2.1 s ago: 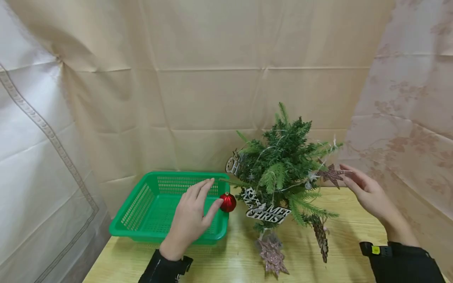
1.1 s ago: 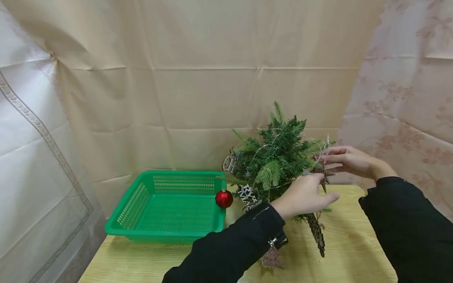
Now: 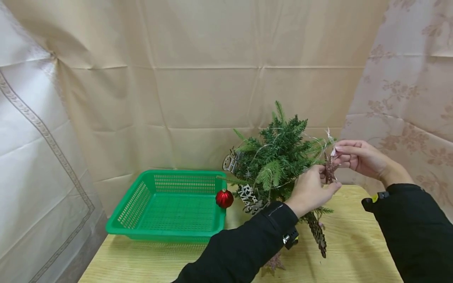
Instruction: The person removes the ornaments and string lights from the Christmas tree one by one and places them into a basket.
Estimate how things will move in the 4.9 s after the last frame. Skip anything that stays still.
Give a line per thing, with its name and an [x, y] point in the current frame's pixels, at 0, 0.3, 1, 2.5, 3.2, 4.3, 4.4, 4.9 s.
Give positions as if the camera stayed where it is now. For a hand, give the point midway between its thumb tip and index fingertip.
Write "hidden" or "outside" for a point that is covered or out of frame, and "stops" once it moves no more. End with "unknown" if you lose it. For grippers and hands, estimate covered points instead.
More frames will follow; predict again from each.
pink glitter star ornament: [330, 169] [331, 170] [339, 163] [296, 203] [229, 201] [176, 181] [176, 179] [167, 175]
left hand: [335, 175] [336, 175] [338, 172] [285, 206] [220, 205] [171, 190] [171, 187] [161, 181]
right hand: [337, 150] [341, 148] [356, 143] [341, 200] [278, 216] [203, 239] [205, 238] [205, 236]

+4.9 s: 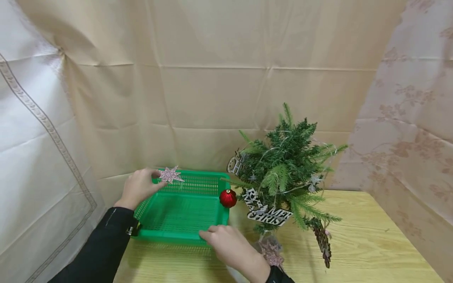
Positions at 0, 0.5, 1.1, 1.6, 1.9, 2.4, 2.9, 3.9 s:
pink glitter star ornament: [170, 175] [165, 194] [164, 202] [166, 205] stops
left hand: [164, 181] [160, 195] [156, 202] [159, 207] [159, 208] [160, 209] [170, 203] [241, 240]
right hand: [207, 238] [206, 239] [205, 240] [205, 240] [205, 241] [204, 239] [204, 243] [291, 239]

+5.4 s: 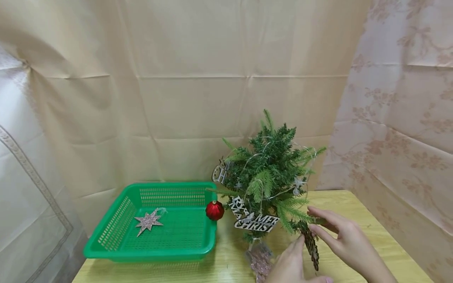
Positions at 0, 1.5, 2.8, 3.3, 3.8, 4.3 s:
left hand: [318, 252] [306, 246] [306, 240] stops
right hand: [309, 218] [312, 220] [327, 218] [326, 225] [324, 227] [320, 228]

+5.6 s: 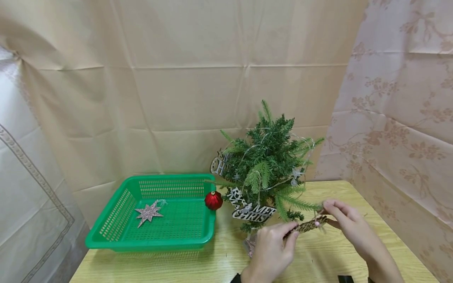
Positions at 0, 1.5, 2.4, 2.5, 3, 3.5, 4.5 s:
wooden word ornament with pink bead: [308, 226] [312, 233] [225, 238] [209, 230] [175, 189] [182, 185] [194, 204]
left hand: [300, 228] [299, 230] [208, 233] [194, 228] [166, 190] [178, 183] [187, 204]
right hand: [321, 204] [333, 218] [269, 245] [258, 248] [202, 255] [194, 250] [187, 247]

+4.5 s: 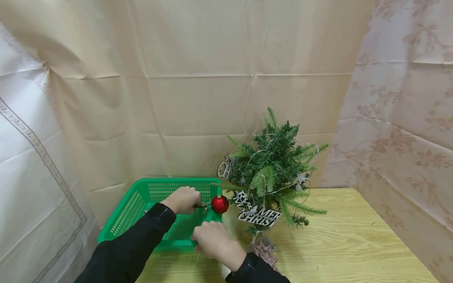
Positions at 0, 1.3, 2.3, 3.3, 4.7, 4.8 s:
wooden word ornament with pink bead: [201, 205] [196, 218] stops
left hand: [194, 206] [189, 231] [208, 214] [241, 198] [242, 203] [242, 203]
right hand: [193, 248] [194, 250] [203, 247] [265, 211] [264, 214] [265, 214]

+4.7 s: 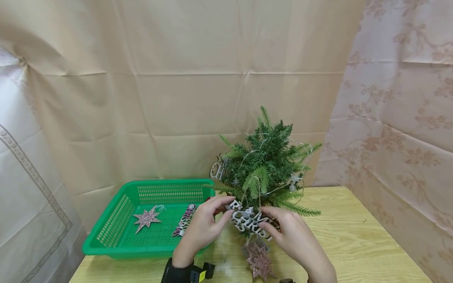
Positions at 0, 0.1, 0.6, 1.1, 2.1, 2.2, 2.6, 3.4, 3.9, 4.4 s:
wooden Merry Christmas ornament with silver star: [253, 223] [253, 223] [255, 221] [255, 221] [256, 219] [255, 218] [257, 214] [256, 215] [259, 204] [249, 203]
wooden word ornament with green bead: [236, 208] [236, 209] [238, 208] [238, 205] [240, 208] [240, 207] [238, 205] [229, 204] [218, 190] [216, 189]
left hand: [235, 205] [235, 205] [234, 205] [236, 207] [237, 211] [236, 210] [231, 203] [222, 198] [208, 189] [207, 190]
right hand: [258, 216] [259, 216] [263, 219] [265, 218] [267, 214] [267, 213] [269, 209] [270, 209] [275, 202] [262, 202]

